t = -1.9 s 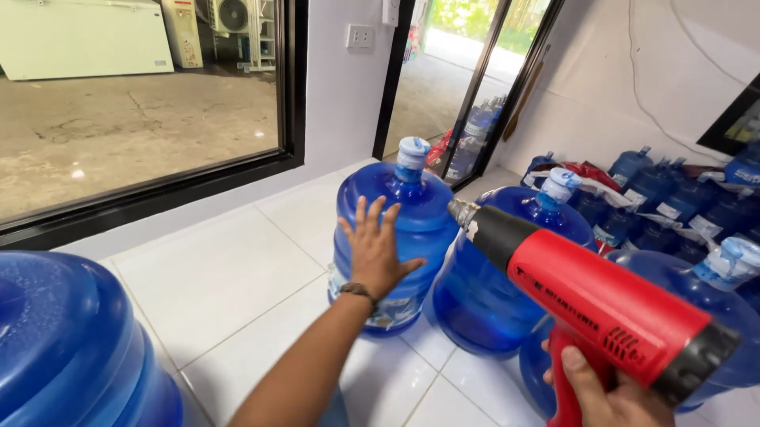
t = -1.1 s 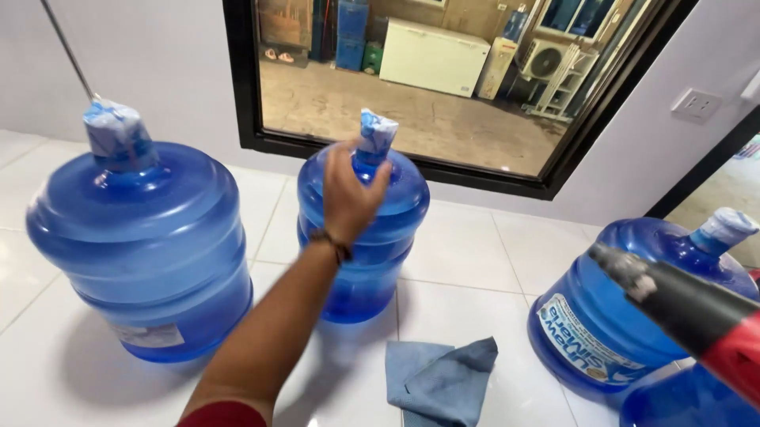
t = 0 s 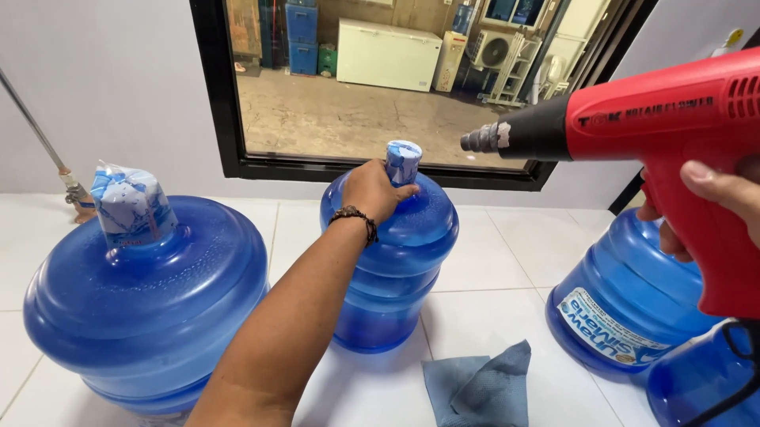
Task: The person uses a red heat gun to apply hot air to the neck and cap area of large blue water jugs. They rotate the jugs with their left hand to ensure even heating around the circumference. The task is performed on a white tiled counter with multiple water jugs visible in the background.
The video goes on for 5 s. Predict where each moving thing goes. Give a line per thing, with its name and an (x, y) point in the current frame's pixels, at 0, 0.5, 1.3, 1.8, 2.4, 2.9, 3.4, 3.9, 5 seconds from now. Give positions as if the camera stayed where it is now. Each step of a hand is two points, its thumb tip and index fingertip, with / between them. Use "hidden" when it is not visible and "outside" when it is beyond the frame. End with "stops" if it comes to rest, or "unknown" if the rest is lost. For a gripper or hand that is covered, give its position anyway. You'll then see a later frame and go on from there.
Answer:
red heat gun: (683, 136) (672, 188) (678, 205) (654, 205) (680, 225) (662, 225) (709, 243) (749, 225) outside
large blue water jug: (386, 255) (376, 252) (369, 254) (374, 256) (396, 250) (399, 251) (427, 252) (428, 252) (468, 256)
left hand: (419, 186)/(391, 180) (410, 204)/(393, 178) (394, 282)/(361, 201) (408, 277)/(364, 202) (461, 284)/(432, 220) (446, 268)/(418, 203) (502, 296)/(500, 238) (446, 273)/(437, 198) (567, 294)/(579, 257)
right hand: (672, 185)/(646, 194) (660, 227)/(636, 231) (660, 247)/(641, 230) (646, 243)/(627, 238) (668, 258)/(644, 264) (659, 255)/(636, 266) (700, 276)/(679, 280) (748, 258)/(714, 263) outside/(746, 303)

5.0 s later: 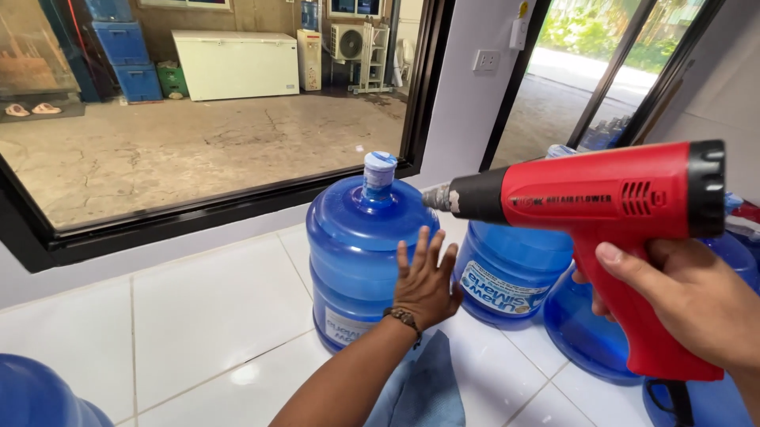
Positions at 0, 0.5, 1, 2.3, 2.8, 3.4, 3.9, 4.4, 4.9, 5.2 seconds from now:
red heat gun: (606, 213) (633, 210) (622, 229) (641, 234) (617, 228) (610, 241) (588, 236) (600, 248) (576, 264) (568, 264)
large blue water jug: (368, 263) (375, 264) (373, 270) (387, 251) (380, 259) (369, 270) (373, 264) (387, 254) (383, 259) (379, 259)
left hand: (455, 284)/(454, 246) (334, 182)/(318, 187) (345, 195)/(326, 187) (361, 215)/(346, 202) (355, 182)/(338, 177) (344, 236)/(338, 215) (395, 278)/(344, 222) (450, 272)/(419, 225) (370, 177)/(355, 192) (361, 184)/(347, 177)
right hand: (604, 246)/(582, 262) (626, 242)/(608, 242) (617, 264)/(597, 268) (635, 268)/(616, 271) (617, 269)/(597, 265) (606, 275)/(588, 264) (588, 264)/(574, 258) (594, 279)/(584, 268) (566, 301)/(560, 289) (554, 304)/(553, 279)

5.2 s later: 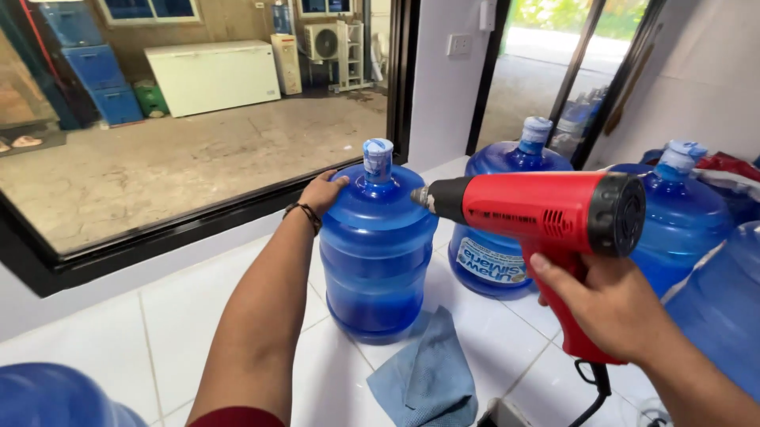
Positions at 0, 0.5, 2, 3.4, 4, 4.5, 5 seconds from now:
red heat gun: (546, 225) (600, 212) (616, 208) (605, 201) (601, 177) (585, 191) (587, 236)
large blue water jug: (375, 249) (371, 266) (397, 255) (379, 261) (388, 239) (390, 244) (384, 251)
left hand: (349, 178)/(336, 174) (333, 217)/(318, 202) (361, 158)/(350, 154) (420, 299)/(438, 273) (470, 269)/(481, 245) (350, 153)/(340, 157) (342, 184)/(335, 176)
right hand: (537, 263)/(535, 242) (594, 241)/(579, 245) (613, 241)/(599, 249) (606, 245)/(586, 253) (597, 208)/(583, 221) (579, 226)/(574, 210) (581, 277)/(571, 267)

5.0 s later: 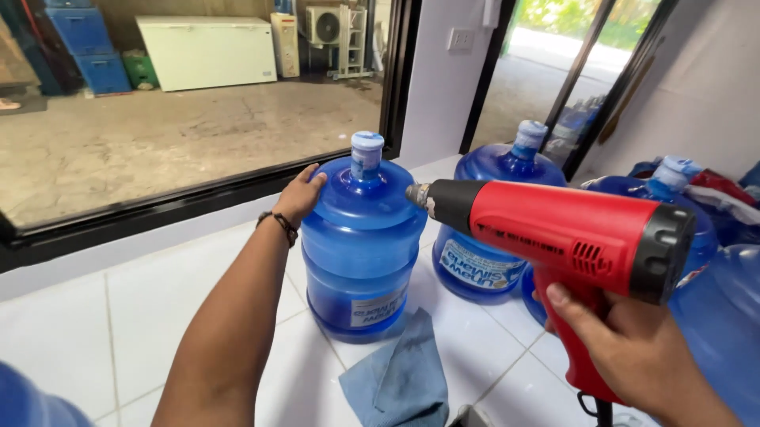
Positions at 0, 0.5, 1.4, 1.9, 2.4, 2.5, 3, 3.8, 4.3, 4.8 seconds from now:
red heat gun: (564, 249) (574, 222) (559, 164) (570, 153) (544, 196) (538, 206) (541, 209) (583, 172) (613, 219) (571, 218)
large blue water jug: (362, 247) (343, 256) (360, 235) (365, 226) (366, 230) (364, 231) (353, 242) (358, 237) (376, 235) (367, 243)
left hand: (323, 174)/(317, 165) (388, 331)/(398, 307) (429, 268)/(438, 248) (452, 265)/(451, 260) (332, 142)/(318, 157) (334, 149)/(334, 163) (306, 187)/(303, 174) (429, 240)/(383, 209) (350, 149)/(326, 150) (333, 173)/(316, 169)
right hand: (554, 290)/(546, 279) (572, 260)/(559, 263) (552, 202)/(542, 218) (557, 189)/(545, 187) (528, 239)/(526, 220) (528, 245)/(528, 214) (534, 247)/(529, 244) (578, 208)/(571, 211) (615, 259)/(603, 265) (554, 254)/(549, 252)

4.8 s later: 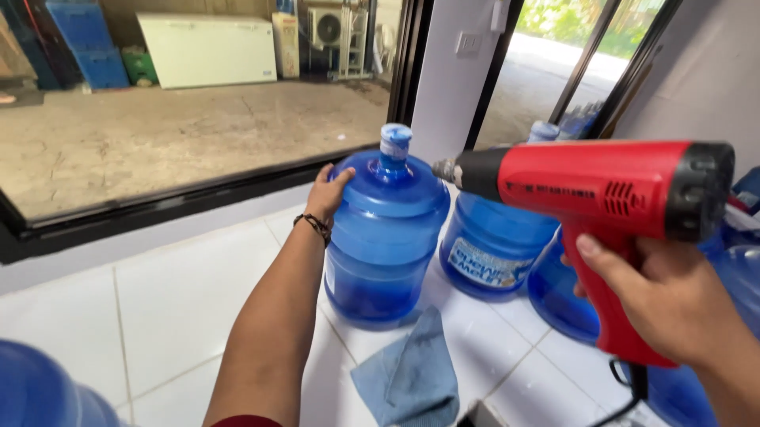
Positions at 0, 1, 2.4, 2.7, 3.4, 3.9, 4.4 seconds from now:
red heat gun: (600, 208) (605, 214) (648, 231) (633, 223) (631, 217) (639, 214) (627, 213)
large blue water jug: (384, 237) (395, 231) (386, 251) (388, 250) (396, 237) (413, 232) (407, 240)
left hand: (353, 167)/(333, 163) (456, 260)/(434, 222) (387, 268)/(345, 225) (402, 287)/(436, 270) (445, 274)/(472, 249) (487, 279)/(496, 258) (384, 150)/(367, 157)
right hand: (584, 242)/(576, 241) (600, 246)/(589, 254) (646, 269)/(626, 261) (623, 259)/(610, 254) (618, 252)/(601, 256) (629, 246)/(613, 254) (620, 249)/(606, 258)

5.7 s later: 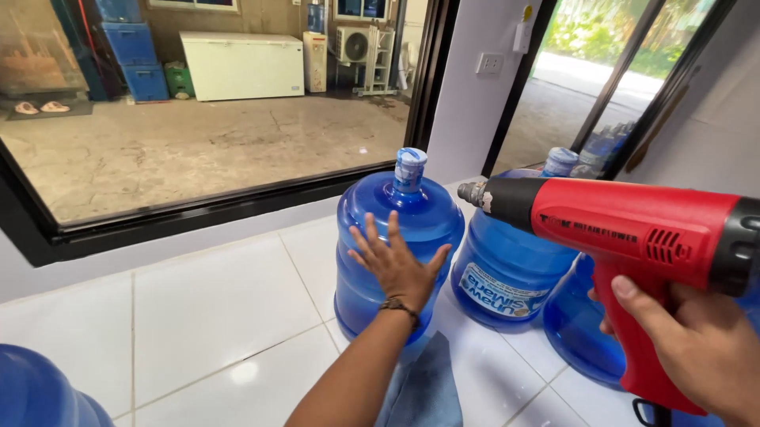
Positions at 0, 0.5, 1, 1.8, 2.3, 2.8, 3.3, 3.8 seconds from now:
red heat gun: (629, 243) (643, 282) (617, 258) (610, 321) (678, 363) (642, 268) (575, 270) (597, 270)
large blue water jug: (394, 255) (397, 254) (402, 248) (405, 259) (405, 259) (414, 242) (370, 250) (385, 243)
left hand: (449, 245)/(391, 213) (422, 266)/(359, 205) (459, 252)/(387, 209) outside (360, 244)/(349, 234) (406, 179)/(396, 172) (356, 215)/(335, 195) (428, 272)/(344, 259)
right hand: (620, 279)/(604, 288) (623, 335)/(635, 307) (596, 308)/(602, 287) (599, 356)/(598, 324) (668, 424)/(660, 395) (659, 329)/(635, 327) (563, 318)/(554, 317) (596, 321)/(575, 326)

